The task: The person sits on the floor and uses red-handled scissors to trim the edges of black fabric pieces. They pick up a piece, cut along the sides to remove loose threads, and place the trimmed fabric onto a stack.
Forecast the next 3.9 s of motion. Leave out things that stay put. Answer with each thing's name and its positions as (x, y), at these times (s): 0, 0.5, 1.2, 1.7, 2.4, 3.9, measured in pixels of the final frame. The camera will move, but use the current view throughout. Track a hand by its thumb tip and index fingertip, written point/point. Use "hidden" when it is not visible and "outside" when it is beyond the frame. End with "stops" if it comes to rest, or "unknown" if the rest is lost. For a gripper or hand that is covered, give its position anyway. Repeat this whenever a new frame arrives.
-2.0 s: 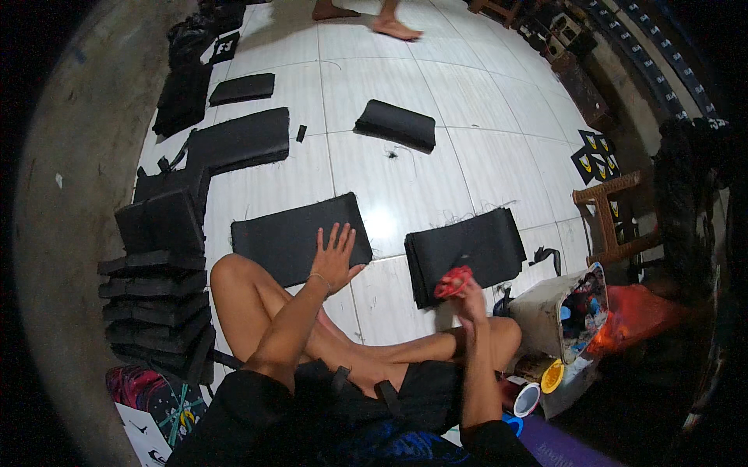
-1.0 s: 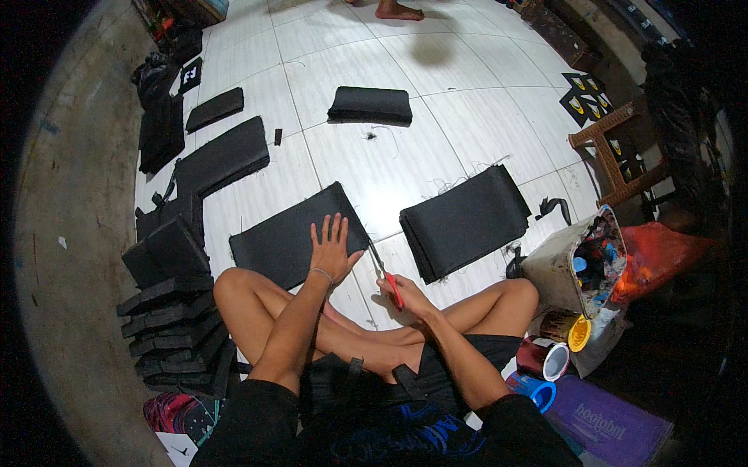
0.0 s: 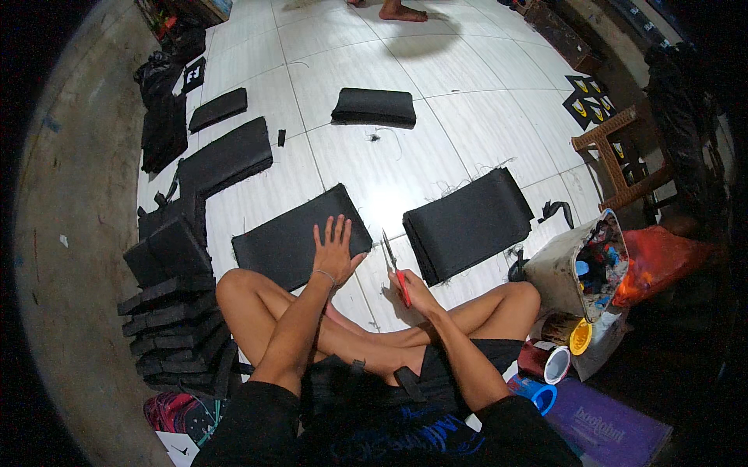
red-handled scissors: (397, 273) (381, 281) (377, 283) (390, 272) (382, 260) (381, 268)
right hand: (388, 272)/(392, 281) (375, 277)/(376, 292) (371, 276)/(371, 293) (380, 269)/(382, 281) (375, 259)/(383, 275) (374, 263)/(381, 280)

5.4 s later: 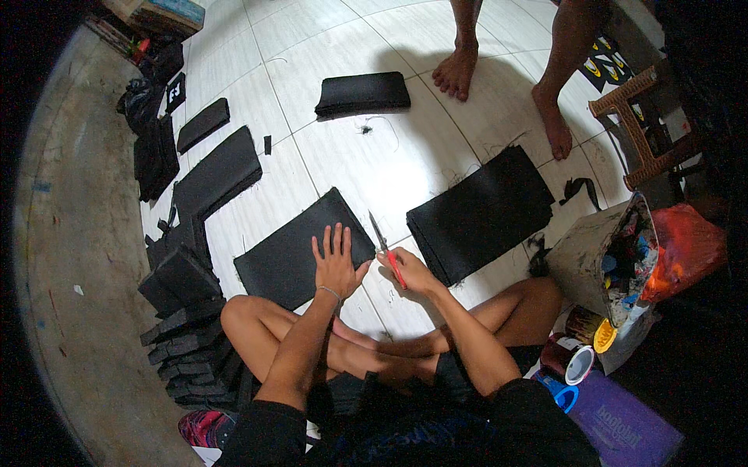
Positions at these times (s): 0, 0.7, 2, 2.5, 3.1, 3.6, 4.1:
red-handled scissors: (388, 253) (364, 231) (415, 292) (421, 303) stops
stack of black fabric pieces: (302, 249) (302, 249) (302, 249) (313, 249) (308, 257) (300, 246) (294, 224)
left hand: (368, 261)/(345, 229) (369, 265)/(348, 230) (258, 243)/(237, 227) (281, 263)/(269, 236) (280, 254)/(269, 248) (275, 256)/(264, 249) (297, 260)/(292, 273)
right hand: (379, 255)/(386, 264) (354, 229)/(370, 236) (407, 296)/(423, 284) (349, 235)/(377, 212) (359, 228)/(377, 215) (351, 210)/(363, 200) (319, 159)/(314, 153)

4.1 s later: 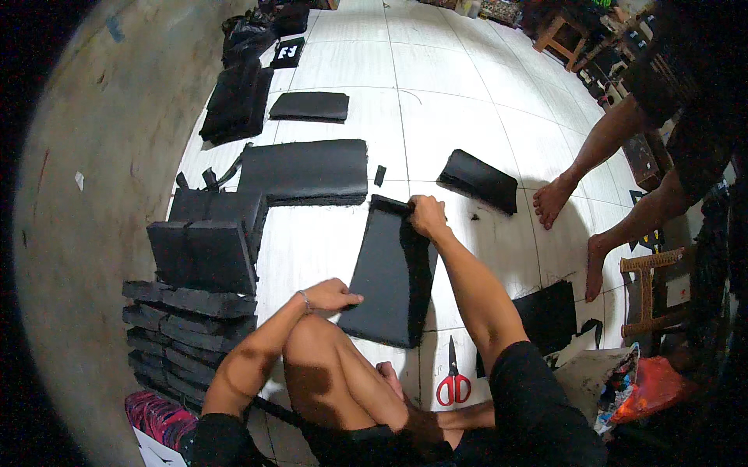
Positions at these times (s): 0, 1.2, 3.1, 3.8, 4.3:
stack of black fabric pieces: (392, 272) (425, 289) stops
single black fabric piece: hidden (528, 325) (541, 326) (434, 303) (432, 304)
left hand: (360, 301)/(340, 308) (391, 309)/(368, 300) (407, 341)/(407, 340) (413, 361)/(412, 360) (397, 352)/(404, 354)
right hand: (415, 215)/(412, 207) (497, 361)/(506, 351) (502, 329)/(504, 318) (433, 364)/(423, 356) (437, 371)/(432, 358)

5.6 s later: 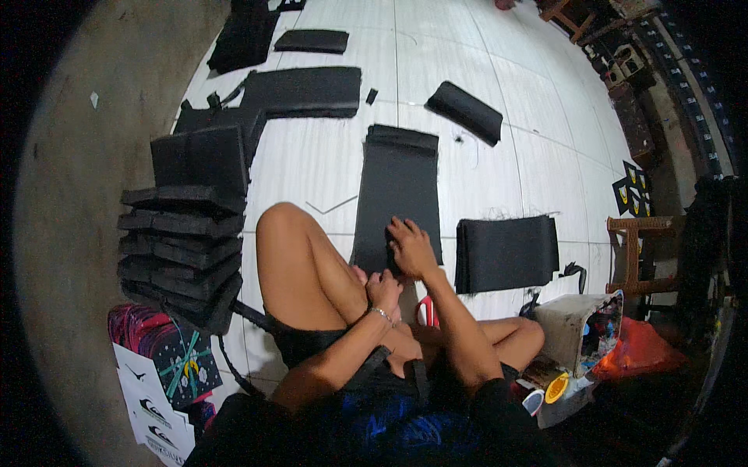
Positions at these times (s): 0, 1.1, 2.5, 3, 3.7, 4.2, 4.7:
left hand: (389, 270)/(389, 270) (376, 272)/(376, 275) (369, 273)/(359, 268) (364, 276)/(366, 273) (362, 277)/(359, 272) (367, 286)/(374, 287) (372, 282)/(378, 286)
right hand: (392, 244)/(390, 230) (437, 270)/(433, 278) (442, 272)/(438, 281) (442, 270)/(436, 278) (437, 271)/(434, 282) (441, 278)/(439, 290) (442, 280)/(436, 284)

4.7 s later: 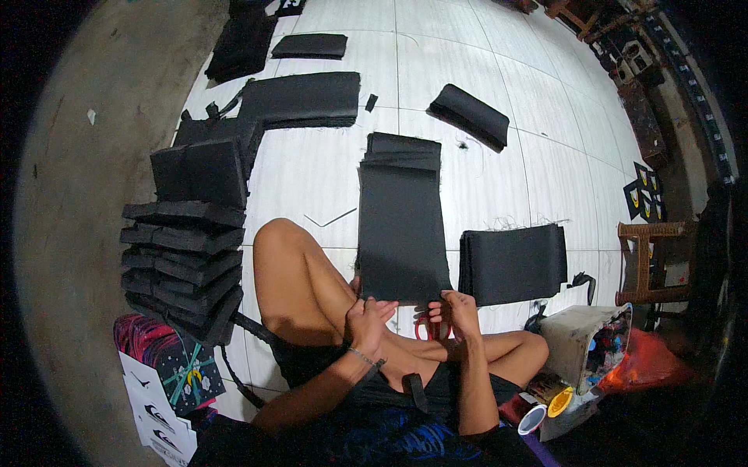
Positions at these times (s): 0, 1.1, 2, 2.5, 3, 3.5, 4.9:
stack of black fabric pieces: (403, 152) (403, 152) (403, 152) (403, 152) (403, 152) (403, 152) (415, 218)
single black fabric piece: (402, 235) (433, 248) (436, 263) (435, 265) (402, 219) (403, 222) (520, 262)
left hand: (372, 297)/(379, 301) (384, 176)/(408, 178) (392, 208)/(401, 196) (389, 204)/(400, 192) (368, 161)/(344, 152) (365, 217)/(362, 200) (380, 224)/(342, 206)
right hand: (445, 293)/(438, 298) (491, 301)/(490, 304) (478, 325)/(477, 324) (479, 326)/(479, 325) (436, 271)/(436, 274) (439, 270)/(438, 272) (446, 263)/(455, 261)

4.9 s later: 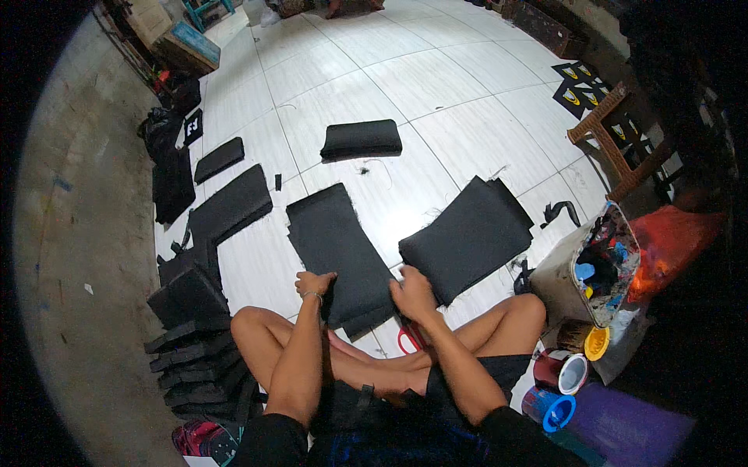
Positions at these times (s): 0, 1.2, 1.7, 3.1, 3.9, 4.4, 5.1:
stack of black fabric pieces: (340, 259) (316, 246) stops
stack of frayed black fabric pieces: (466, 239) (466, 239) (465, 245) (453, 222) (427, 240) (407, 229) (419, 231)
left hand: (335, 275)/(300, 277) (291, 244)/(267, 239) (425, 258)/(406, 235) (393, 237)/(397, 216) (402, 252)/(396, 250) (406, 273)/(405, 272) (419, 276)/(414, 279)
right hand: (391, 280)/(403, 272) (373, 276)/(373, 261) (456, 218)/(447, 210) (484, 219)/(486, 208) (451, 185)/(449, 180) (383, 163)/(379, 161) (377, 214)/(376, 213)

